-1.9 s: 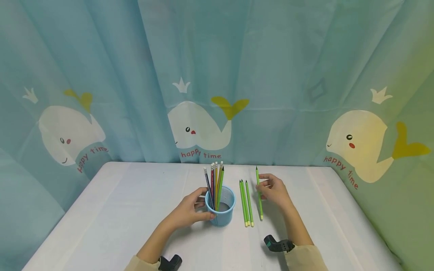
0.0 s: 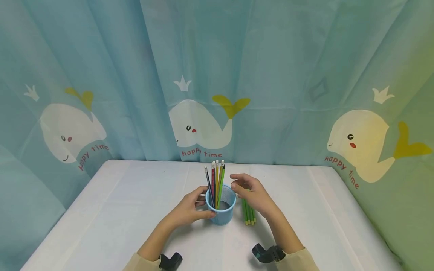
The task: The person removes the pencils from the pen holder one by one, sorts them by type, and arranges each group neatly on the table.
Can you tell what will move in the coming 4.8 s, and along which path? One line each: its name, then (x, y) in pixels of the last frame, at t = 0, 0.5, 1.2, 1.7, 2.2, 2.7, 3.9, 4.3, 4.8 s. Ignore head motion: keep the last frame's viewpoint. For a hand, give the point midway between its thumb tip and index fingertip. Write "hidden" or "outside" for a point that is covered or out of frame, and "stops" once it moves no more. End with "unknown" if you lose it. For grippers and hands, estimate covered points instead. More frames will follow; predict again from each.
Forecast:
green pencil: (221, 187) (221, 187) (222, 188) (226, 190) (231, 188) (241, 183) (262, 179) (265, 181) (265, 192)
right hand: (230, 182) (227, 181) (223, 186) (226, 188) (232, 183) (244, 177) (263, 170) (263, 173) (263, 178)

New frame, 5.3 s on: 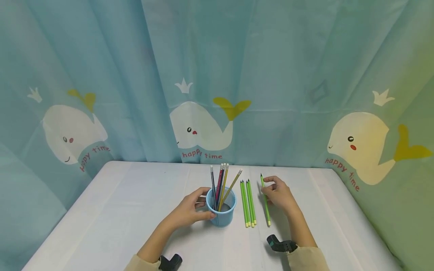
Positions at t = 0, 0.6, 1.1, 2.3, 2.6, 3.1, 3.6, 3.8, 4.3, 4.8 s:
green pencil: (265, 199) (253, 197) stops
dark blue striped pencil: (214, 188) (214, 188) (214, 188) (213, 188) (213, 188) (211, 187) (208, 185) (206, 184) (202, 180) (192, 173)
left hand: (214, 203) (214, 203) (213, 202) (214, 184) (214, 189) (211, 188) (208, 184) (207, 181) (201, 177) (190, 170)
right hand: (263, 185) (262, 185) (243, 187) (221, 205) stops

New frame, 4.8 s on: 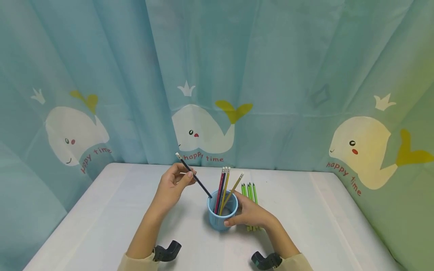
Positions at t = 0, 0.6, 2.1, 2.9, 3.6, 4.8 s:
dark blue striped pencil: (194, 175) (187, 180) (188, 200) (191, 205) stops
left hand: (192, 173) (185, 171) (190, 189) (190, 197) (199, 187) (218, 192)

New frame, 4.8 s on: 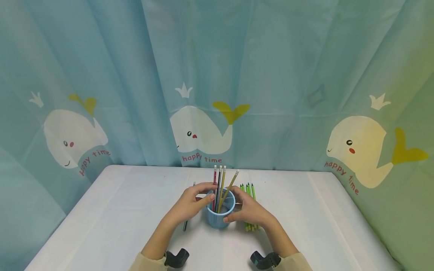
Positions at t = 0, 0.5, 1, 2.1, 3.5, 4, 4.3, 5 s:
red striped pencil: (215, 187) (211, 186) (207, 181) (195, 180) (182, 182) (179, 186) (179, 188) (178, 193)
left hand: (216, 192) (212, 187) (208, 182) (197, 175) (183, 171) (181, 175) (182, 176) (182, 181)

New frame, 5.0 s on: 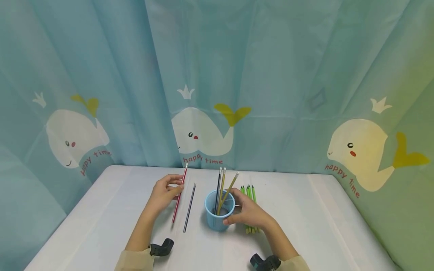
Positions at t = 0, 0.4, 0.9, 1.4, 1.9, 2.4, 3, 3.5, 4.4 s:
red striped pencil: (180, 193) (181, 202) (182, 208) (187, 216) stops
left hand: (182, 182) (184, 190) (185, 197) (186, 195) (195, 188) (209, 191) (217, 195) (220, 197) (215, 193)

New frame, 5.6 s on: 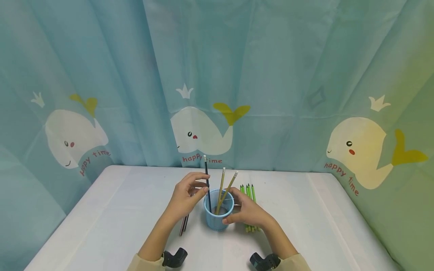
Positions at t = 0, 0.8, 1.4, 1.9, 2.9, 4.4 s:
dark blue striped pencil: (207, 184) (203, 179) (198, 182) (193, 180) (177, 188) (184, 209)
left hand: (209, 183) (203, 177) (198, 178) (190, 169) (176, 174) (185, 195)

